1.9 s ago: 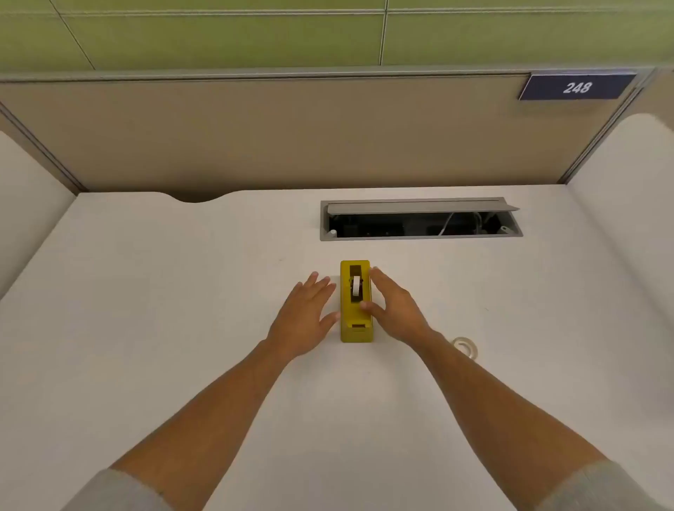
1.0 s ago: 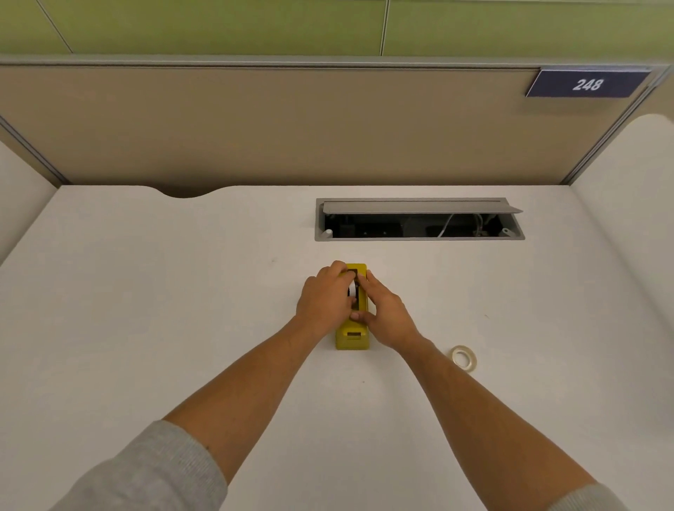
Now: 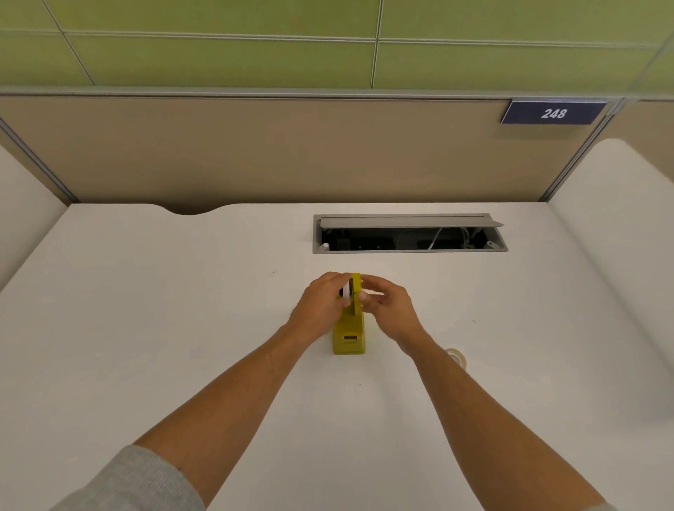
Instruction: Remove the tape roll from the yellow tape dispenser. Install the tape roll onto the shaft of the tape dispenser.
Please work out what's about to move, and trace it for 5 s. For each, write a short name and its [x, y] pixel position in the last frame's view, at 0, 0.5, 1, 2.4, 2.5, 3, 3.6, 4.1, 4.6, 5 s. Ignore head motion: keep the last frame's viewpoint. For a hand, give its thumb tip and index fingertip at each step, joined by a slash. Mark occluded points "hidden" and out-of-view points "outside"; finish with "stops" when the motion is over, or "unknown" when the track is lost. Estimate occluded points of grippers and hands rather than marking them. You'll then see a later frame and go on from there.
thin white tape roll: [347, 291] [341, 316] [308, 339] [282, 372] [282, 372] [282, 372] [282, 372] [282, 372] hidden hidden
black dispenser shaft: [343, 292] [338, 315] [353, 327] [357, 355] [356, 356] [355, 355] [349, 352] [345, 352] [342, 350] [343, 347]
beige tape roll: [455, 358] [455, 358] [455, 358] [455, 358] [455, 358] [453, 359] [451, 359] [437, 353] [400, 340] [385, 343]
left hand: [348, 299]/[348, 272] [342, 323]/[346, 291] [311, 342]/[312, 313] [351, 364]/[356, 342] [352, 365]/[358, 343] [354, 364]/[358, 345] [348, 362]/[350, 341] [344, 361]/[346, 340] [340, 358]/[342, 337] [341, 357]/[343, 334]
right hand: [360, 291]/[360, 276] [348, 318]/[345, 305] [357, 332]/[357, 319] [360, 362]/[359, 347] [360, 364]/[359, 348] [414, 344]/[414, 341] [447, 371]/[457, 349] [429, 363]/[442, 337] [394, 355]/[399, 324] [381, 363]/[383, 329]

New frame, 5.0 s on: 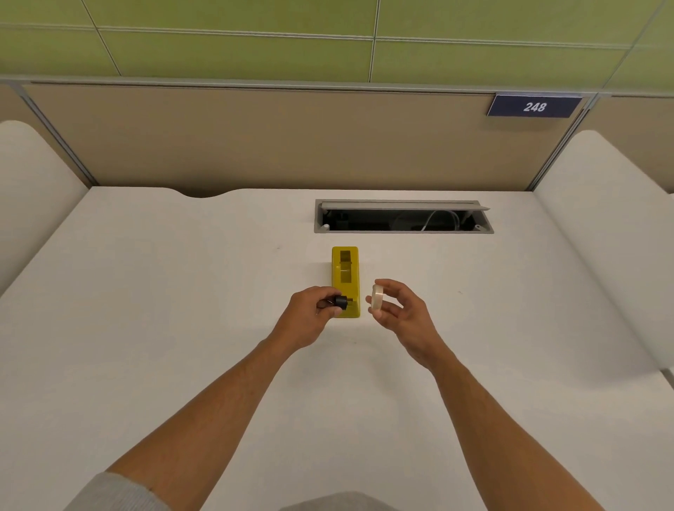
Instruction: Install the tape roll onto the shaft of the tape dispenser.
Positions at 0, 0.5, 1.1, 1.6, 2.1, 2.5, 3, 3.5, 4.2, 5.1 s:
black dispenser shaft: [340, 301] [344, 298] [348, 297] [347, 296] [347, 297] [348, 297] [348, 293] [348, 291] [346, 287] [345, 272]
beige tape roll: [377, 298] [369, 298] [359, 296] [356, 295] [356, 296] [356, 296] [356, 293] [355, 291] [351, 287] [348, 269]
left hand: [338, 309]/[340, 291] [343, 305]/[346, 287] [344, 305]/[347, 288] [344, 303]/[347, 289] [346, 304]/[347, 292] [347, 303]/[347, 293] [346, 302]/[346, 285] [346, 297]/[345, 284] [344, 289]/[346, 278] [341, 276]/[345, 262]
right hand: [372, 313]/[375, 285] [364, 308]/[366, 282] [354, 310]/[355, 281] [351, 307]/[353, 279] [353, 311]/[353, 281] [353, 311]/[353, 281] [352, 307]/[353, 278] [352, 306]/[352, 276] [347, 301]/[348, 272] [345, 284]/[348, 259]

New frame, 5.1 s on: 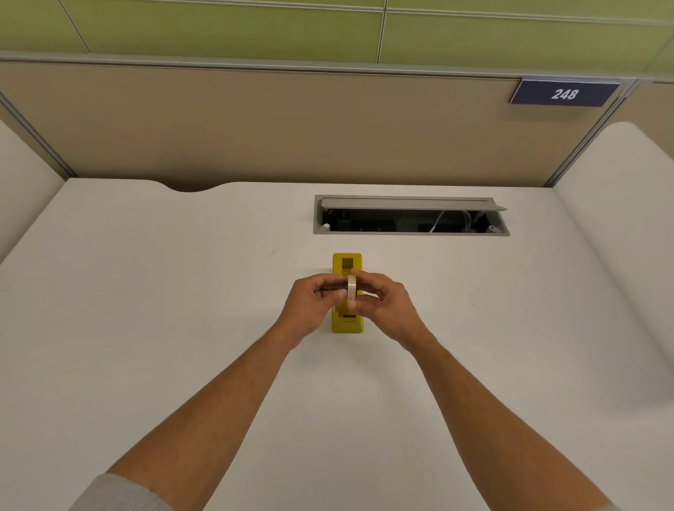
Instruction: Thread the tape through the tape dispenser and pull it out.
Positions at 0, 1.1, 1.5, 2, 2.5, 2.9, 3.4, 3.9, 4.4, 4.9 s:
black dispenser shaft: [348, 289] [346, 274] [346, 274] [346, 276] stops
beige tape roll: [352, 290] [348, 273] stops
left hand: [343, 293]/[347, 277] [342, 273]/[342, 262] [342, 273]/[343, 261] [342, 275]/[343, 264] [343, 274]/[343, 263] [342, 275]/[342, 264] [345, 283]/[342, 261] [344, 285]/[342, 261] [344, 291]/[339, 259] [344, 292]/[338, 258]
right hand: [348, 303]/[351, 273] [347, 282]/[350, 257] [346, 281]/[350, 256] [345, 284]/[347, 258] [346, 283]/[350, 257] [344, 282]/[352, 255] [348, 284]/[352, 258] [351, 281]/[350, 281] [350, 292]/[350, 291] [350, 301]/[350, 302]

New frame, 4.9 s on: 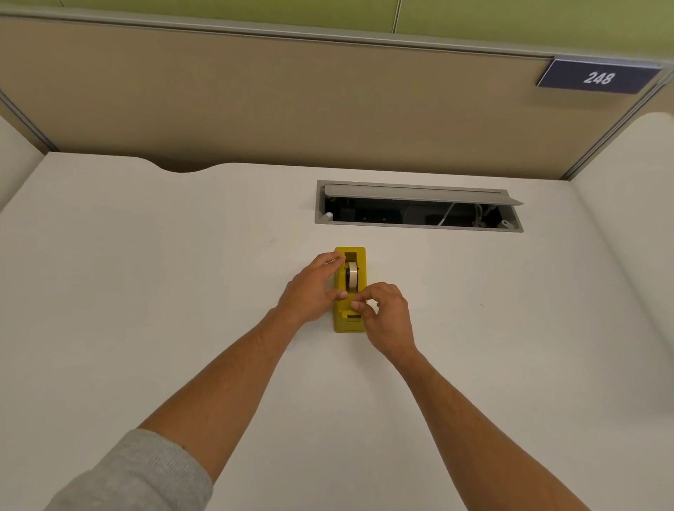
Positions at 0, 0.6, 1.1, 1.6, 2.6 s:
right hand: [353, 301]/[354, 302] [359, 330]/[360, 329] [357, 341]/[356, 341] [354, 335]/[354, 331] [354, 322]/[369, 328]

